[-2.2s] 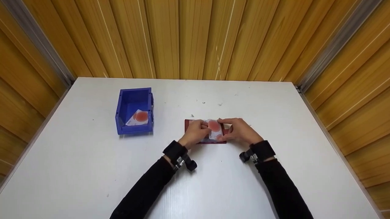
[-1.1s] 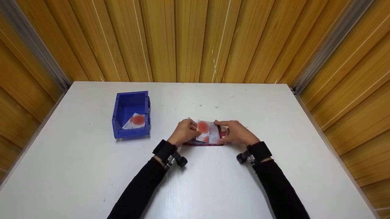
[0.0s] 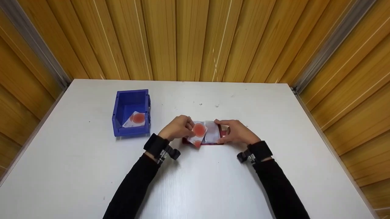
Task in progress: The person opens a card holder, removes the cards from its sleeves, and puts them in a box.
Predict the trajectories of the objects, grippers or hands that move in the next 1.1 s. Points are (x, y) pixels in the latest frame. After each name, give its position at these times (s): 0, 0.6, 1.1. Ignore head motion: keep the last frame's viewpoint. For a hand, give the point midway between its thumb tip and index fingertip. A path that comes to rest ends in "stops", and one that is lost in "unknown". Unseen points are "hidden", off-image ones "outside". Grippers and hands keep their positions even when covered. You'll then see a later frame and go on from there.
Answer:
white card with red circles: (197, 134) (198, 121) (192, 114)
left hand: (198, 134) (198, 122) (193, 116)

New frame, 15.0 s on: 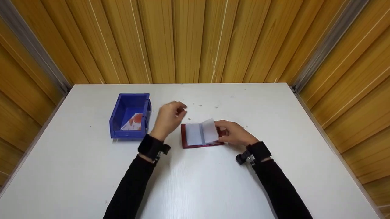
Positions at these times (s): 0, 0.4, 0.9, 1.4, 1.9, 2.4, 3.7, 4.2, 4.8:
white card with red circles: hidden hidden (211, 133) (212, 131) (211, 133) (196, 134) (121, 106) (130, 115) (137, 121)

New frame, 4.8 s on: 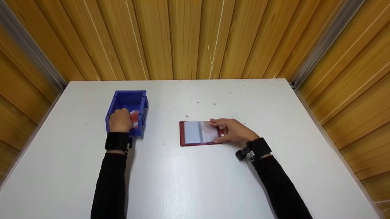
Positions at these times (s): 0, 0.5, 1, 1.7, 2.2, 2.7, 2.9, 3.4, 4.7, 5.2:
white card with red circles: hidden hidden hidden (208, 131) (208, 131) (210, 130) (210, 131) (210, 131) (197, 131) (193, 125)
left hand: (131, 120) (129, 106) (137, 95) (193, 119) (207, 132) (207, 127) (207, 127) (207, 129) (196, 130) (191, 125)
right hand: (216, 135) (214, 137) (210, 126) (214, 131) (214, 133) stops

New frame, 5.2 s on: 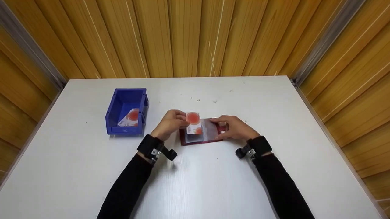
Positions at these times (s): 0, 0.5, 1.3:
white card with red circles: (194, 123) (192, 114) (159, 99)
left hand: (192, 123) (189, 114) (155, 100)

